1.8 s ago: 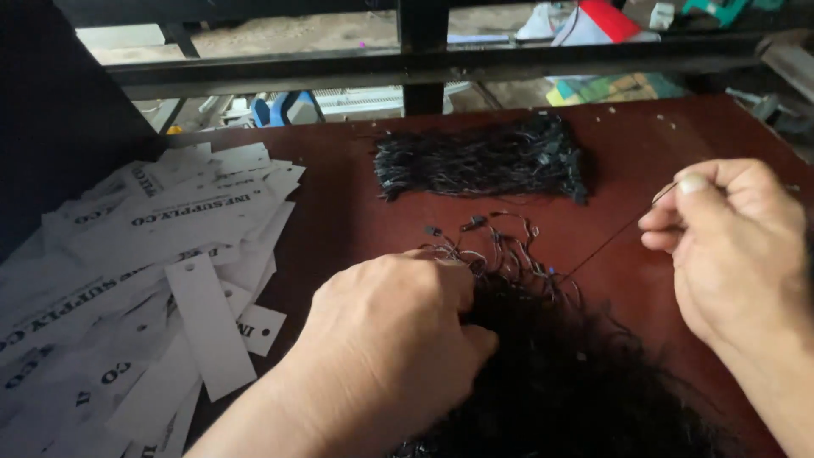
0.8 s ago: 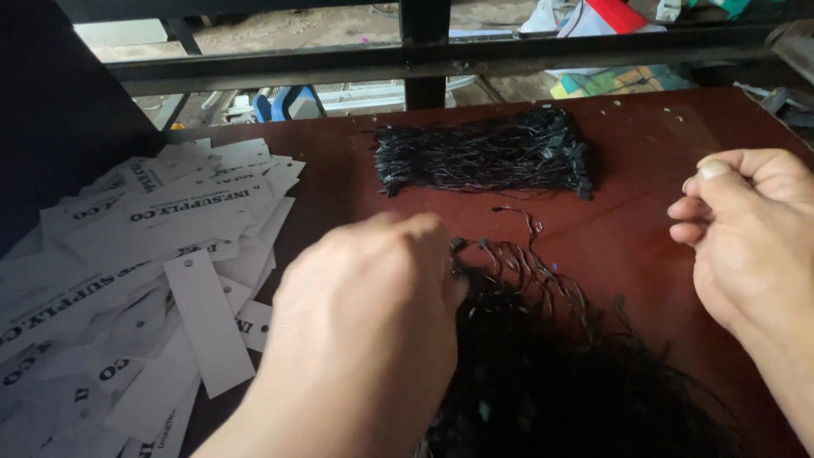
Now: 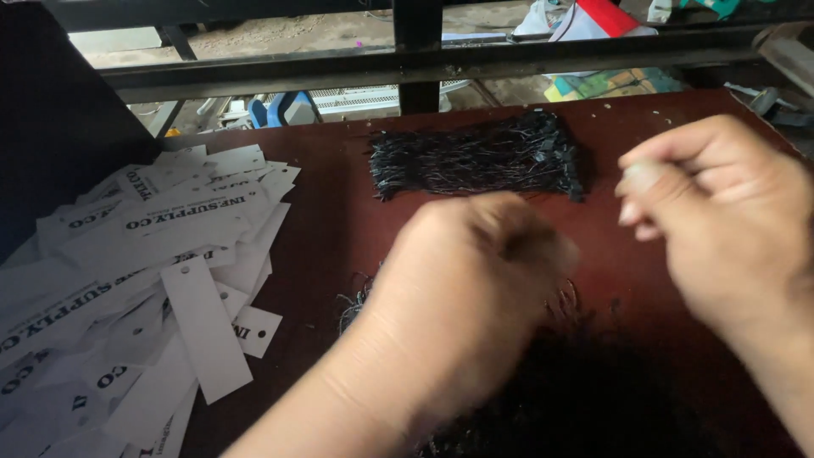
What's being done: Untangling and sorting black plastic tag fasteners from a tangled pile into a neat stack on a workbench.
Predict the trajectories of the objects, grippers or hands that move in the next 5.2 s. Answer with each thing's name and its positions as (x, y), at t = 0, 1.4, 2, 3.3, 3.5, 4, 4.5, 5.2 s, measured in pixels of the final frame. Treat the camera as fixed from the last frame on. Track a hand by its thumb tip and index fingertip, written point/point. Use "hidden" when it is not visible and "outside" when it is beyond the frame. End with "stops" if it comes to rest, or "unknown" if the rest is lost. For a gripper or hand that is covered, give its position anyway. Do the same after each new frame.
black string tag fastener: (598, 214) (481, 185) hidden hidden hidden hidden hidden hidden
black string tag fastener: hidden hidden hidden (536, 231) (509, 228) (525, 232) (535, 194) (537, 218)
left hand: (567, 251)/(554, 283) (379, 196)/(384, 201) (368, 182)/(372, 189) (527, 258)/(524, 276) (459, 248)/(459, 264) (539, 243)/(491, 165) (459, 199)/(439, 228) (479, 232)/(454, 130)
right hand: (631, 164)/(633, 158) (586, 174)/(580, 179) (593, 177)/(581, 172) (564, 206)/(549, 203) (572, 227)/(561, 218) (528, 238)/(532, 226) (621, 171)/(622, 173) (558, 211)/(556, 212)

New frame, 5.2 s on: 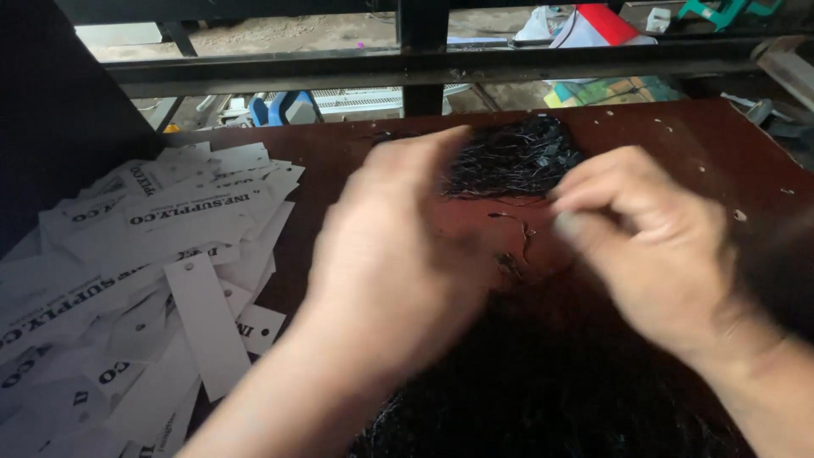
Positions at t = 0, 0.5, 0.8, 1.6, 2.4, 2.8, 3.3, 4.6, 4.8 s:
black string tag fastener: (541, 223) (547, 199) (536, 231) (493, 174) (491, 171) hidden hidden hidden hidden
black string tag fastener: hidden hidden hidden hidden hidden hidden hidden (499, 257) (513, 242)
left hand: (484, 235)/(462, 134) (441, 247)/(446, 276) (495, 239)/(462, 158) (380, 176)/(384, 187) (390, 178)/(394, 183) (412, 184)/(403, 198) (402, 240)/(383, 239) (498, 250)/(493, 243) (503, 261)/(508, 273)
right hand: (561, 216)/(560, 217) (685, 141)/(686, 143) (571, 208)/(563, 199) (609, 168)/(604, 165) (589, 169)/(585, 163) (576, 194)/(563, 181) (523, 244)/(517, 243) (505, 253)/(508, 261) (540, 211)/(541, 227)

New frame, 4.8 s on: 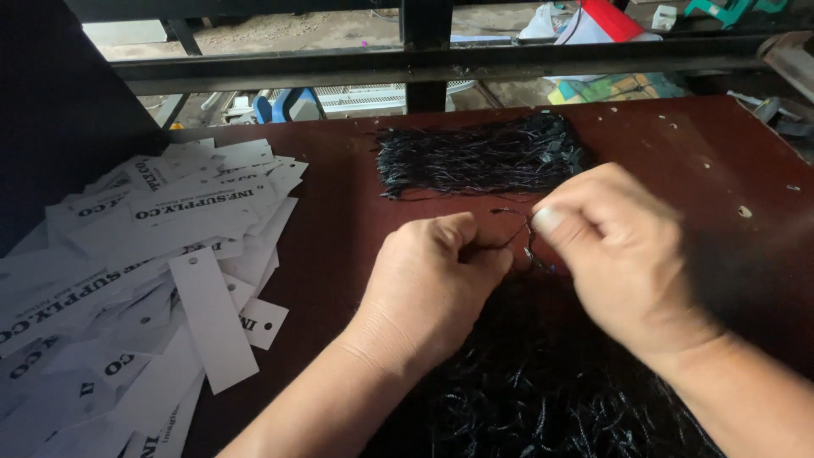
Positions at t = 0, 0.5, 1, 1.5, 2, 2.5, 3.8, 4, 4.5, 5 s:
black string tag fastener: (515, 238) (538, 210) (495, 201) (492, 171) (488, 166) (484, 165) hidden hidden hidden hidden
black string tag fastener: hidden hidden hidden hidden hidden hidden (472, 237) (493, 248) (485, 238) (486, 231)
left hand: (505, 257)/(510, 269) (427, 259)/(438, 270) (365, 222)/(378, 228) (367, 177)/(381, 192) (363, 163)/(380, 161) (367, 167)/(373, 176) (467, 237)/(425, 261) (492, 239)/(440, 267) (482, 241)/(457, 264) (477, 238)/(464, 256)
right hand: (542, 207)/(543, 223) (648, 156)/(648, 169) (618, 179)/(616, 176) (611, 162)/(605, 162) (596, 157)/(589, 152) (592, 161)/(581, 155) (480, 268)/(482, 242) (494, 257)/(491, 244) (492, 253)/(494, 242) (512, 226)/(507, 229)

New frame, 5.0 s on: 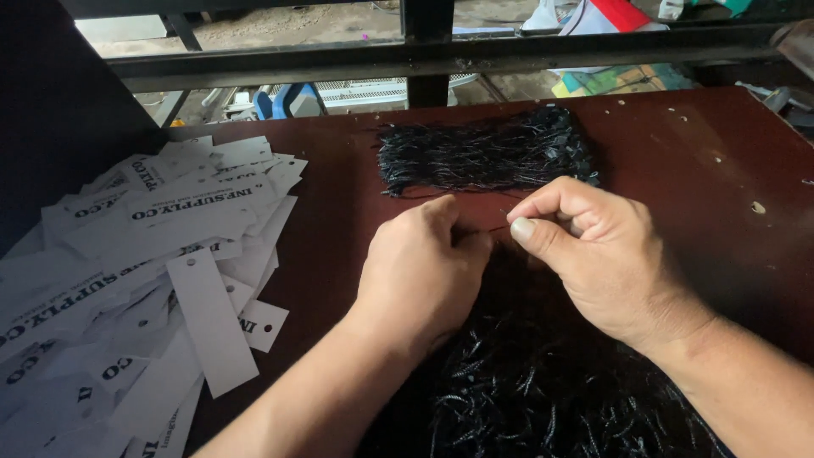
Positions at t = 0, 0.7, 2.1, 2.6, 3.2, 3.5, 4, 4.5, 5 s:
black string tag fastener: (490, 230) (487, 247) (501, 225) (531, 190) (489, 152) hidden hidden hidden hidden
black string tag fastener: hidden hidden hidden hidden hidden hidden (447, 237) (435, 233) (428, 241)
left hand: (481, 238)/(467, 256) (452, 270)/(455, 267) (432, 223)/(411, 174) (453, 226)/(470, 244) (371, 159)/(381, 167) (362, 168)/(373, 160) (441, 257)/(436, 272) (412, 238)/(406, 252) (407, 253)/(408, 264)
right hand: (516, 225)/(512, 227) (516, 243)/(515, 248) (546, 207)/(540, 204) (625, 140)/(618, 137) (596, 147)/(587, 145) (607, 144)/(594, 135) (515, 287)/(524, 299) (504, 250)/(489, 243) (446, 236)/(435, 230)

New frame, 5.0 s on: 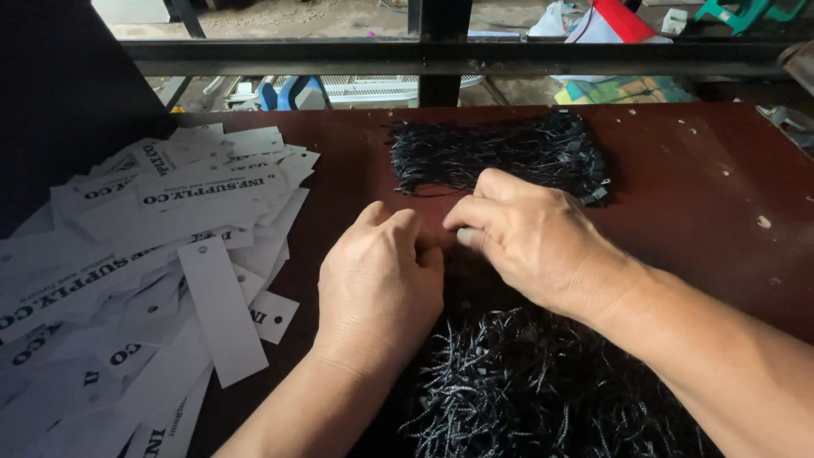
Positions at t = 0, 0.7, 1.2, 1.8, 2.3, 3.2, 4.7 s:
black string tag fastener: (443, 239) (545, 215) (516, 193) (500, 162) hidden hidden hidden
black string tag fastener: hidden hidden hidden hidden hidden (537, 274) (544, 233)
left hand: (422, 250)/(422, 261) (516, 224)/(483, 278) (403, 192)/(393, 206) (401, 166)/(401, 168) (484, 264)/(456, 273) (466, 254)/(448, 269) (546, 249)/(543, 245)
right hand: (460, 235)/(450, 229) (604, 185)/(588, 184) (638, 190)/(627, 197) (607, 156)/(600, 159) (539, 294)/(525, 276) (551, 272)/(564, 285) (555, 232)/(563, 222)

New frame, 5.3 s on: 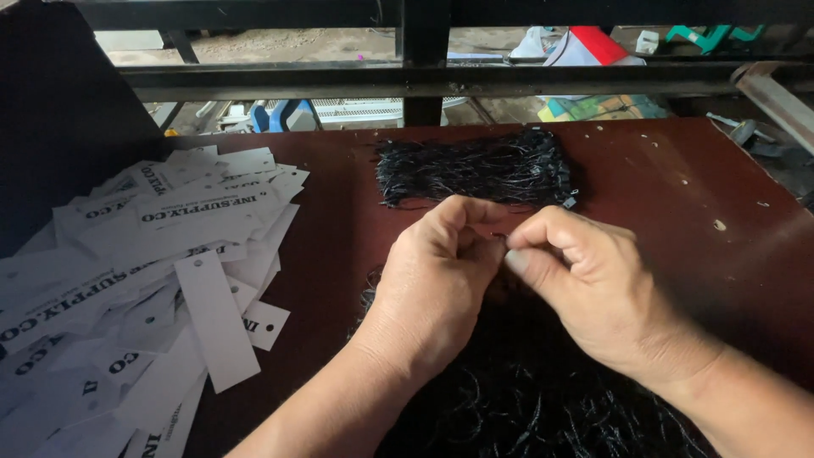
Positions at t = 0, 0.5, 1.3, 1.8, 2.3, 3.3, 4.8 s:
black string tag fastener: (499, 247) (548, 240) (612, 215) (587, 208) (527, 182) (484, 163) hidden
left hand: (497, 246)/(511, 227) (536, 267)/(510, 289) (479, 224)/(478, 241) (618, 194)/(533, 120) (435, 178)/(434, 194) (382, 168)/(380, 163) (472, 286)/(452, 288)
right hand: (510, 254)/(511, 257) (589, 187)/(580, 193) (647, 164)/(640, 149) (594, 176)/(589, 167) (642, 181)/(634, 164) (588, 155)/(578, 146) (550, 300)/(559, 310)

